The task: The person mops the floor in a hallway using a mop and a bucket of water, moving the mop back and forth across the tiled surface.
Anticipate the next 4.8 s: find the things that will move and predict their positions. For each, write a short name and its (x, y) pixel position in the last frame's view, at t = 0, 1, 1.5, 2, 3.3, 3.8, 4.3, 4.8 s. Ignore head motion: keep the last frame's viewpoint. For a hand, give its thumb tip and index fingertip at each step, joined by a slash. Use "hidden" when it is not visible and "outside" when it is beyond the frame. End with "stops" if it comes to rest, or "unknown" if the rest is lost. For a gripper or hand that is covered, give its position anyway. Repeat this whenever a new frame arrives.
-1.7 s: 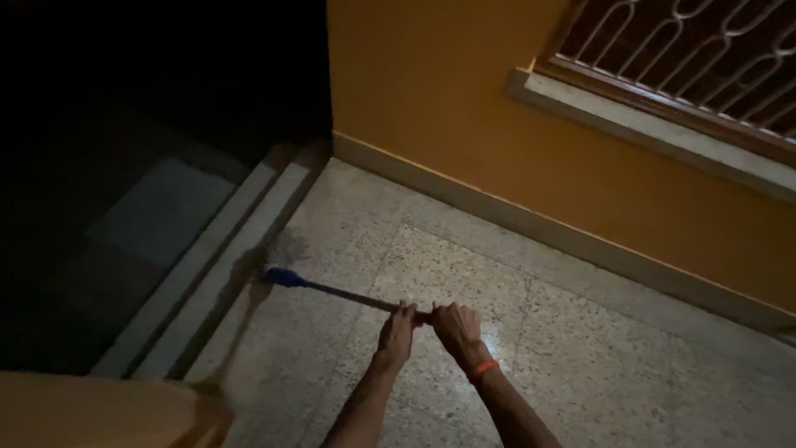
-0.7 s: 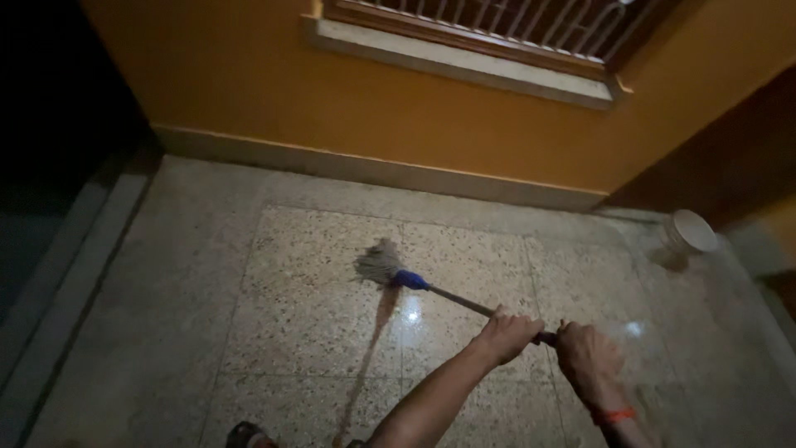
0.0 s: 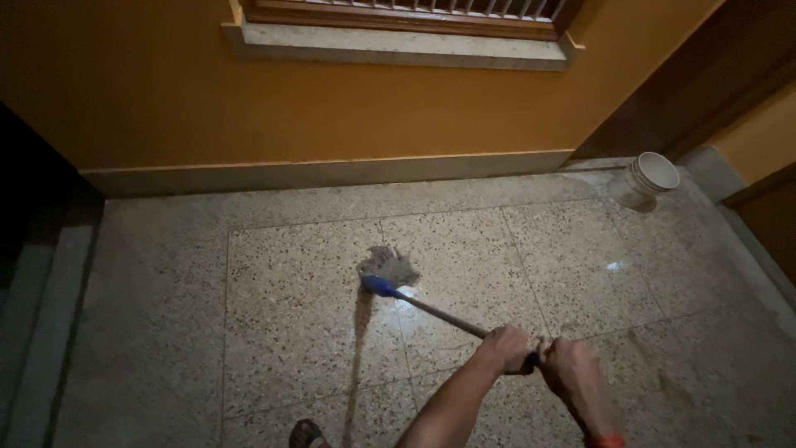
string mop with grey handle and blue socket: (420, 305) (184, 336) (273, 289) (439, 237) (429, 296) (295, 353) outside (240, 415)
left hand: (530, 362)/(522, 352) (282, 324)/(285, 324) (353, 281)/(350, 268) (491, 263)/(497, 239) (560, 317)/(552, 314) (427, 322)/(417, 321) (325, 374)/(312, 377) (368, 307)/(366, 313)
right hand: (537, 339)/(554, 357) (303, 326)/(320, 319) (378, 261)/(387, 258) (524, 242)/(543, 244) (560, 295)/(577, 311) (417, 311)/(434, 316) (307, 379)/(324, 371) (373, 314)/(388, 310)

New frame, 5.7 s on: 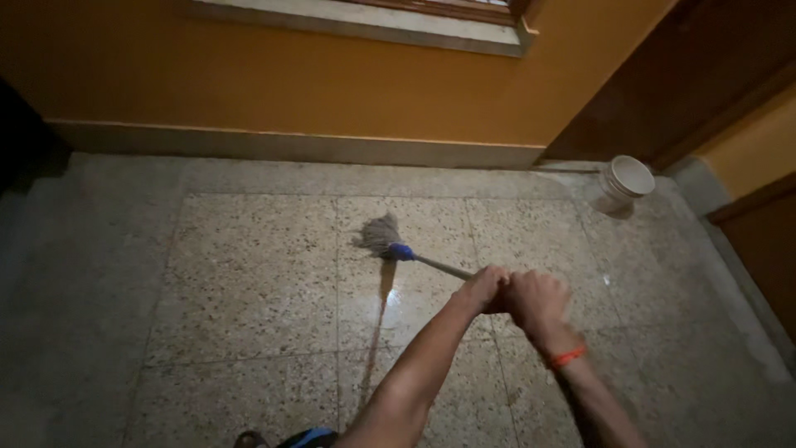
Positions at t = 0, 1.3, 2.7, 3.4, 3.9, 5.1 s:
string mop with grey handle and blue socket: (429, 261) (316, 254) (386, 256) (524, 282) (479, 293) (350, 324)
left hand: (512, 295)/(508, 289) (425, 294)/(418, 292) (486, 264)/(486, 266) (600, 328)/(592, 323) (573, 342)/(560, 333) (435, 313)/(410, 316)
right hand: (510, 291)/(519, 294) (415, 273)/(419, 292) (506, 247)/(518, 256) (615, 317)/(625, 331) (591, 321)/(603, 336) (457, 325)/(478, 324)

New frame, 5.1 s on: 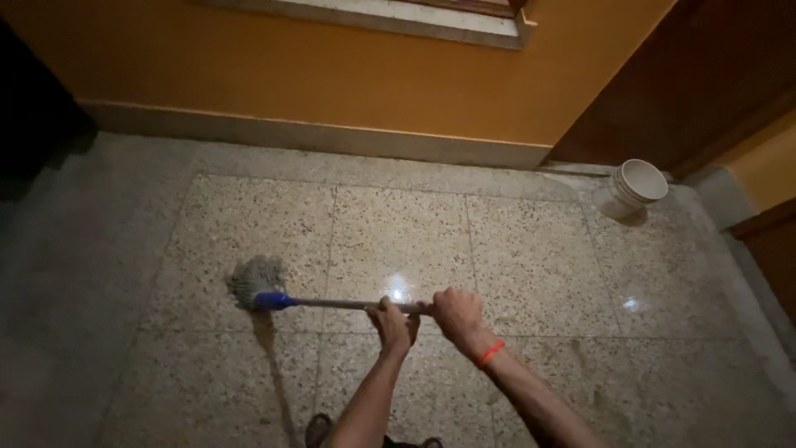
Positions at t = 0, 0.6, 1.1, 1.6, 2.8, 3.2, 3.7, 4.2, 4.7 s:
string mop with grey handle and blue socket: (316, 302) (503, 306) (609, 354) (568, 344) (314, 288) (292, 283) (365, 262) (531, 243) (605, 266)
left hand: (405, 301)/(383, 303) (579, 342)/(552, 319) (669, 417)/(659, 410) (682, 418)/(674, 411) (418, 301)/(411, 308) (383, 298)/(378, 295) (454, 245)/(449, 240) (615, 251)/(612, 240) (695, 297)/(685, 296)
right hand: (420, 311)/(443, 313) (611, 350)/(620, 359) (671, 404)/(673, 416) (691, 390)/(708, 422) (407, 289)/(430, 300) (379, 289)/(405, 297) (468, 239)/(485, 237) (638, 237)/(656, 245) (665, 280)/(641, 307)

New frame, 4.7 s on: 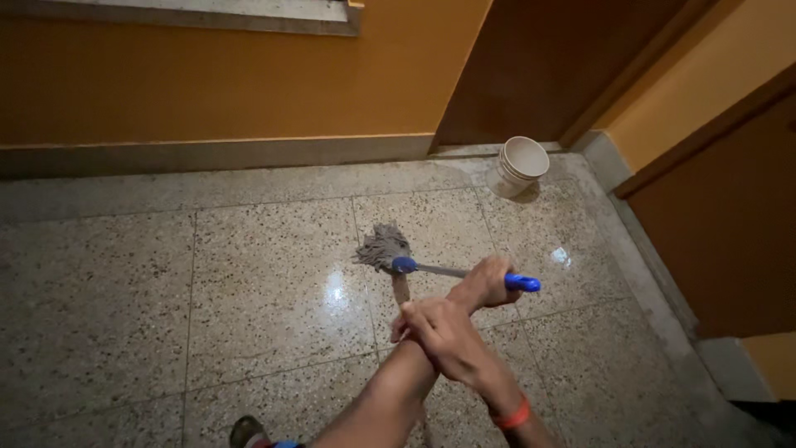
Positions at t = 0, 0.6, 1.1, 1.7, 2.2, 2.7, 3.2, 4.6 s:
string mop with grey handle and blue socket: (430, 269) (284, 219) (148, 268) (150, 273) (319, 232) (467, 229) (449, 263) (172, 327)
left hand: (513, 289)/(506, 289) (327, 181)/(321, 172) (219, 194)/(220, 187) (236, 260)/(237, 247) (380, 223)/(385, 208) (535, 244)/(528, 235) (530, 290)/(530, 278) (311, 301)/(305, 299)
right hand: (407, 308)/(407, 333) (236, 206)/(230, 176) (162, 170)/(182, 176) (255, 219)/(277, 225) (413, 191)/(431, 201) (522, 228)/(525, 234) (524, 265)/(526, 269) (268, 291)/(296, 293)

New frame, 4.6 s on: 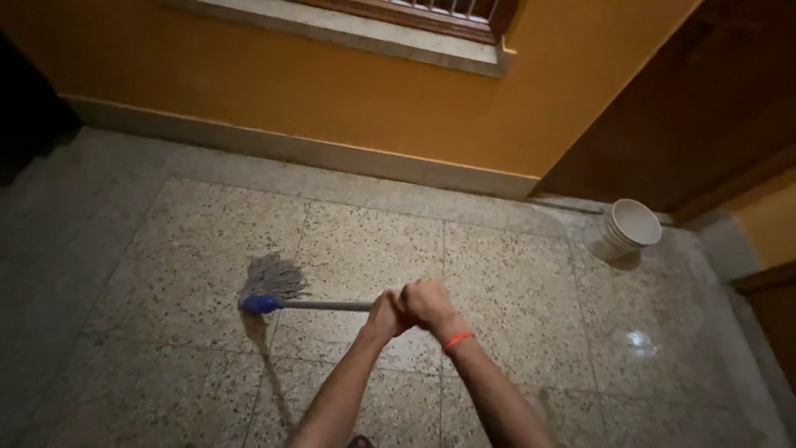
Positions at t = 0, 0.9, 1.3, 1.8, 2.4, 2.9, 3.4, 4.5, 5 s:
string mop with grey handle and blue socket: (303, 305) (502, 329) (666, 390) (699, 435) (569, 426) (396, 392) (304, 424) (660, 428) outside
left hand: (420, 315)/(412, 311) (585, 330)/(585, 328) (751, 430)/(748, 423) outside outside (517, 414)/(507, 399) (423, 416)/(415, 407) outside outside
right hand: (394, 295)/(414, 304) (638, 337)/(652, 338) outside outside outside (521, 405)/(530, 414) (414, 410)/(427, 407) outside outside

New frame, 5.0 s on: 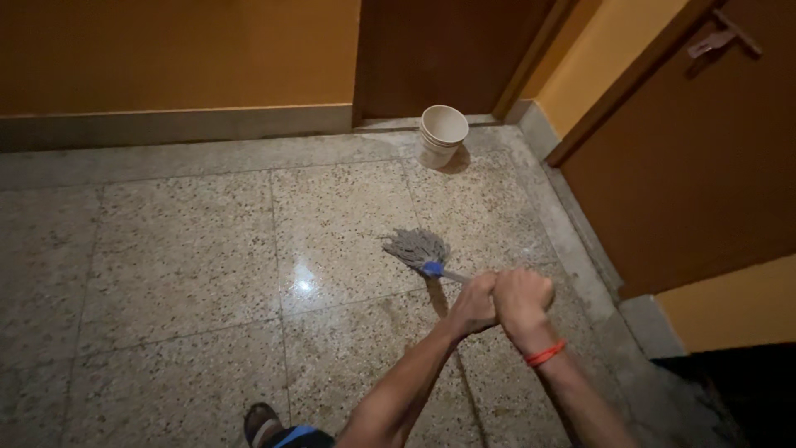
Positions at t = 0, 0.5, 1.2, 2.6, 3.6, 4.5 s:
string mop with grey handle and blue socket: (450, 275) (443, 276) (361, 264) (150, 238) (321, 191) (438, 216)
left hand: (511, 303)/(505, 288) (523, 308)/(521, 291) (468, 313)/(468, 308) (205, 195)/(207, 199) (363, 169)/(368, 175) (540, 209)/(535, 196)
right hand: (509, 285)/(510, 291) (505, 271)/(511, 280) (457, 280)/(469, 296) (151, 179)/(167, 198) (353, 153)/(369, 172) (515, 180)/(524, 189)

